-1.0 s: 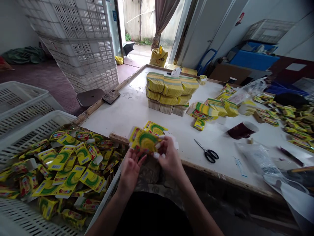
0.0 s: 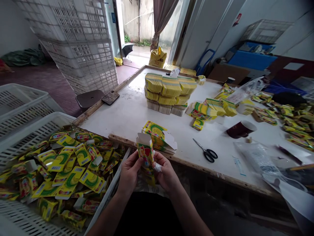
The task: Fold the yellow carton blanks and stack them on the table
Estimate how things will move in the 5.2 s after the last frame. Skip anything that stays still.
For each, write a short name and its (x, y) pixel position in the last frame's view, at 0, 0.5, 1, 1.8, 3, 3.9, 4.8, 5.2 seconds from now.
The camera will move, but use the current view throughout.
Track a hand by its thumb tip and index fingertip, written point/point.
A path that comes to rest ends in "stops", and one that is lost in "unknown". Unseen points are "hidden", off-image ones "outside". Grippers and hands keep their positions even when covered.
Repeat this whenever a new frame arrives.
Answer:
yellow carton: (146, 153) (142, 157) (149, 163) (148, 170) (87, 156) stops
yellow carton: (158, 131) (158, 131) (158, 131) (158, 131) (156, 130) (141, 156) (145, 164) (149, 161)
left hand: (144, 157)/(143, 149) (138, 155)/(138, 151) (148, 182)/(148, 154) (151, 180)/(152, 156) (122, 153)/(113, 148) unknown
right hand: (152, 163)/(149, 153) (150, 164)/(147, 162) (155, 171)/(153, 160) (148, 173)/(146, 154) (165, 140)/(163, 131) (144, 168)/(148, 156) (158, 166)/(150, 166) (158, 163)/(164, 145)

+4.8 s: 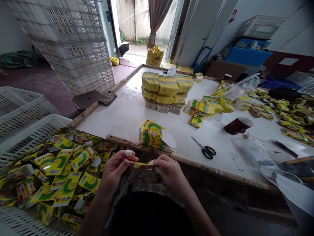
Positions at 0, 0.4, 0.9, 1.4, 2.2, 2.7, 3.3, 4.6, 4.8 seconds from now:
yellow carton: (142, 164) (147, 161) (148, 169) (144, 165) hidden hidden hidden hidden hidden
yellow carton: (156, 130) (156, 130) (156, 130) (156, 130) (154, 128) (124, 161) (141, 153) (151, 162) (150, 165)
left hand: (130, 160)/(132, 152) (151, 176)/(148, 153) (151, 177)/(149, 159) (146, 174)/(144, 156) (126, 154)/(127, 151) (116, 155)/(128, 153) (137, 156)/(138, 152) (153, 174)/(143, 154) (150, 173)/(146, 158)
right hand: (156, 165)/(148, 166) (156, 162)/(162, 144) (145, 171)/(144, 150) (152, 170)/(145, 160) (162, 138)/(161, 129) (131, 186)/(135, 160) (146, 163)/(144, 156) (155, 158)/(152, 147) (151, 159)/(143, 152)

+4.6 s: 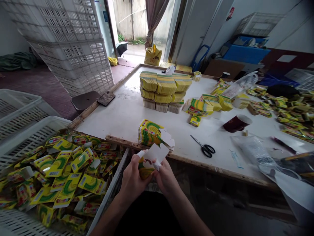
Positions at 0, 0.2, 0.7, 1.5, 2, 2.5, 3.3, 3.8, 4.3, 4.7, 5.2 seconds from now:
yellow carton: (150, 162) (149, 165) (145, 165) (136, 156) hidden hidden hidden hidden hidden hidden hidden
yellow carton: (155, 130) (155, 130) (155, 130) (155, 130) (152, 126) (126, 161) (138, 159) (148, 161) (148, 163) (144, 164) (140, 159)
left hand: (152, 174)/(142, 153) (150, 173)/(145, 158) (149, 172)/(147, 155) (135, 165)/(130, 150) (126, 153)/(131, 149) (113, 154)/(128, 151) (130, 152)/(130, 149) (152, 175)/(147, 152) (150, 174)/(147, 155) (145, 172)/(143, 156) (140, 168)/(135, 152)
right hand: (154, 158)/(151, 146) (150, 159)/(142, 152) (150, 169)/(144, 152) (148, 163)/(153, 142) (160, 138)/(161, 128) (130, 183)/(136, 162) (149, 164)/(144, 163) (155, 161)/(163, 142) (147, 169)/(146, 149) (151, 168)/(144, 156) (144, 169)/(150, 142)

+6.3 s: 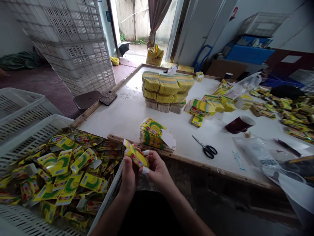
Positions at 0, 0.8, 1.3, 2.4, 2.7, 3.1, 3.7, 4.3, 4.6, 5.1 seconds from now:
yellow carton: (136, 156) (143, 152) (148, 160) (145, 166) (146, 163) (98, 144) stops
yellow carton: (156, 128) (156, 128) (156, 128) (156, 128) (156, 128) (154, 128) (128, 159) (145, 155) (142, 156) (143, 152)
left hand: (125, 155)/(136, 151) (138, 156)/(140, 153) (149, 175)/(147, 155) (147, 175)/(146, 158) (145, 172)/(145, 154) (107, 157)/(122, 151) (117, 153)/(131, 149) (139, 154)/(141, 151) (138, 155)/(139, 153) (139, 158)/(141, 156)
right hand: (138, 171)/(143, 155) (149, 160)/(147, 156) (154, 164)/(157, 147) (150, 172)/(144, 165) (147, 172)/(147, 156) (163, 136)/(163, 128) (138, 177)/(140, 155) (149, 162)/(147, 153) (145, 164)/(143, 156) (150, 159)/(145, 157)

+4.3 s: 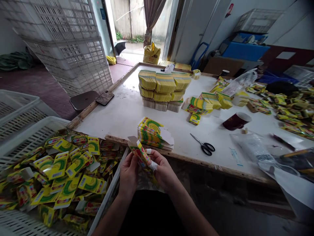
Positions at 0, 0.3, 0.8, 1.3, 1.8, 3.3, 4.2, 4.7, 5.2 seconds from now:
yellow carton: (142, 155) (139, 156) (141, 151) (136, 166) (153, 168) (88, 181) stops
yellow carton: (154, 128) (154, 128) (154, 128) (154, 128) (154, 128) (151, 127) (138, 157) (136, 152) (139, 152)
left hand: (137, 154)/(138, 151) (135, 155)/(137, 153) (137, 158)/(138, 156) (130, 163)/(125, 144) (152, 180)/(149, 157) (118, 154)/(121, 153) (127, 157)/(136, 151) (135, 156)/(136, 153) (132, 157)/(135, 153)
right hand: (146, 162)/(145, 153) (142, 164)/(141, 156) (148, 158)/(143, 157) (150, 164)/(141, 163) (148, 162)/(147, 150) (159, 135)/(160, 126) (138, 168)/(140, 154) (145, 159)/(140, 157) (147, 156)/(144, 156)

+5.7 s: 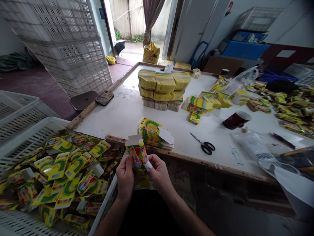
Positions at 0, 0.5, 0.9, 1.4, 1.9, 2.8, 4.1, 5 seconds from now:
yellow carton: (137, 153) (138, 152) (137, 155) (146, 160) (149, 165) (138, 158) (60, 147) (60, 147)
yellow carton: (154, 128) (154, 128) (154, 128) (154, 128) (154, 128) (154, 128) (136, 154) (140, 159)
left hand: (131, 156)/(136, 157) (134, 159)/(136, 155) (128, 155)/(129, 150) (149, 172)/(142, 152) (148, 177)/(147, 157) (137, 164)/(130, 149) (122, 157)/(134, 147) (132, 153)/(134, 149)
right hand: (142, 162)/(144, 163) (144, 159)/(146, 162) (147, 162)/(143, 161) (154, 160)/(160, 142) (146, 168)/(144, 149) (143, 165)/(147, 144) (139, 167)/(144, 153) (141, 166)/(141, 157)

